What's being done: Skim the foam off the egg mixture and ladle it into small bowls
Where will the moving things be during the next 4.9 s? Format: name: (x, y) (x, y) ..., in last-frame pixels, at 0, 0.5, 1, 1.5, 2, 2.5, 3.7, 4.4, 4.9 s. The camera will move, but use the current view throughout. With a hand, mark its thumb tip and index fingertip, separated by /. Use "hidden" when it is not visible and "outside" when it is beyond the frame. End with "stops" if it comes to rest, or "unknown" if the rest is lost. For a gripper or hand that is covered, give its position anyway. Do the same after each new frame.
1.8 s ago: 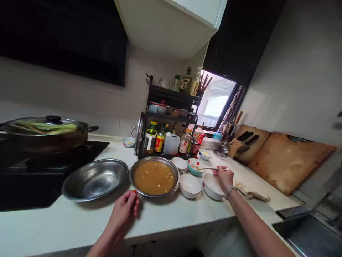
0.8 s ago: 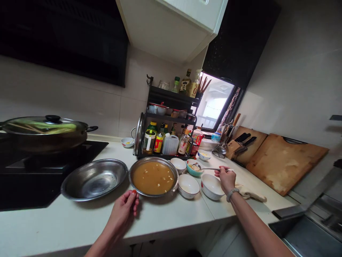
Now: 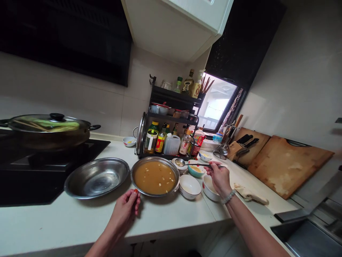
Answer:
long-handled metal ladle: (197, 165) (187, 168) (209, 165) (207, 169) (210, 168) (211, 167) (212, 165) (208, 170) (214, 169)
right hand: (209, 160)/(210, 162) (197, 172)/(194, 170) (212, 163)/(212, 164) (214, 165)/(215, 167) (218, 164)/(219, 166) (220, 163)/(222, 165) (217, 165)/(214, 164) (216, 164)/(218, 167) (223, 163)/(226, 167)

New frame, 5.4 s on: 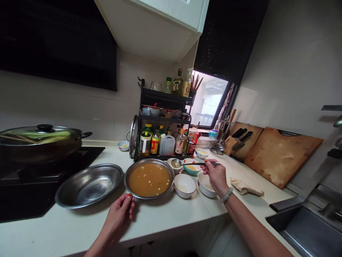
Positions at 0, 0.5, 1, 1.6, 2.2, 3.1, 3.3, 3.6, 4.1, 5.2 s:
long-handled metal ladle: (193, 164) (184, 164) (202, 165) (205, 167) (205, 164) (193, 159) (200, 163) (201, 167) (202, 166) (180, 168)
right hand: (204, 159)/(206, 161) (194, 174)/(190, 171) (204, 165)/(203, 165) (214, 161)/(216, 164) (215, 159)/(218, 161) (199, 163)/(197, 162) (202, 164)/(201, 163) (204, 166)/(204, 166) (209, 160)/(212, 162) (190, 171)/(187, 169)

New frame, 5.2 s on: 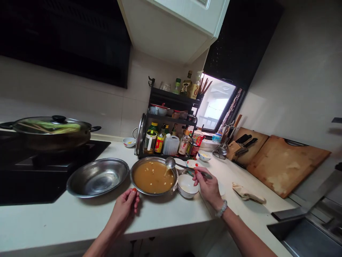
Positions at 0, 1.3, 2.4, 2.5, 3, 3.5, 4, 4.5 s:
long-handled metal ladle: (186, 168) (211, 166) (212, 169) (212, 169) (216, 167) (200, 169) (207, 172) (216, 168)
right hand: (196, 172)/(194, 169) (215, 169)/(210, 168) (220, 165)/(219, 168) (221, 164)/(221, 167) (225, 162)/(226, 165) (211, 164)/(209, 166) (220, 177)/(216, 174) (224, 170)/(221, 170)

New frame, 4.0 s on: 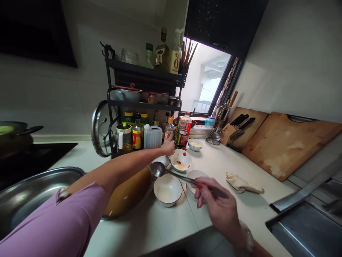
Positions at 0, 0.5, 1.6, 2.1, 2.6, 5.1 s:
long-handled metal ladle: (184, 178) (203, 165) (182, 164) (170, 168) (152, 181) hidden
teal bowl with red fruit pattern: (181, 161) (181, 160) (165, 153) (141, 148) (132, 148) (183, 163)
left hand: (174, 153)/(173, 151) (175, 150)/(175, 152) (157, 142)/(156, 145) (131, 137)/(132, 140) (122, 135)/(122, 140) (175, 158)/(173, 156)
right hand: (202, 186)/(196, 182) (213, 167)/(209, 166) (198, 156)/(198, 160) (189, 159)/(192, 161) (165, 175)/(166, 174) unknown

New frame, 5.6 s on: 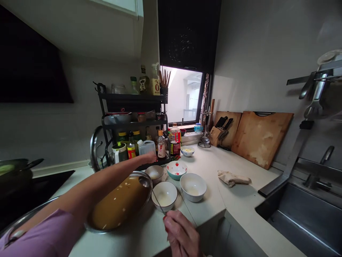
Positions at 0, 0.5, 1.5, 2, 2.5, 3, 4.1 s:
long-handled metal ladle: (157, 201) (187, 174) (144, 189) (132, 195) (138, 193) (147, 188) (186, 167)
right hand: (171, 230)/(162, 221) (195, 182)/(191, 178) (150, 187)/(152, 186) (135, 193)/(138, 192) (144, 193)/(146, 190) (155, 179)/(161, 179) (191, 160)/(195, 161)

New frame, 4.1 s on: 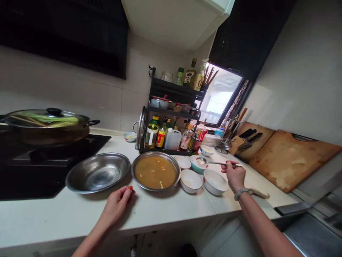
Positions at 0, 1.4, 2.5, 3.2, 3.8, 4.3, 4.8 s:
long-handled metal ladle: (216, 163) (183, 166) (211, 162) (177, 171) (187, 165) (212, 161) (214, 162)
right hand: (225, 159)/(226, 161) (194, 161)/(196, 163) (217, 166)/(214, 165) (184, 167)/(183, 168) (199, 160)/(201, 162) (224, 157)/(226, 159) (219, 168)/(217, 166)

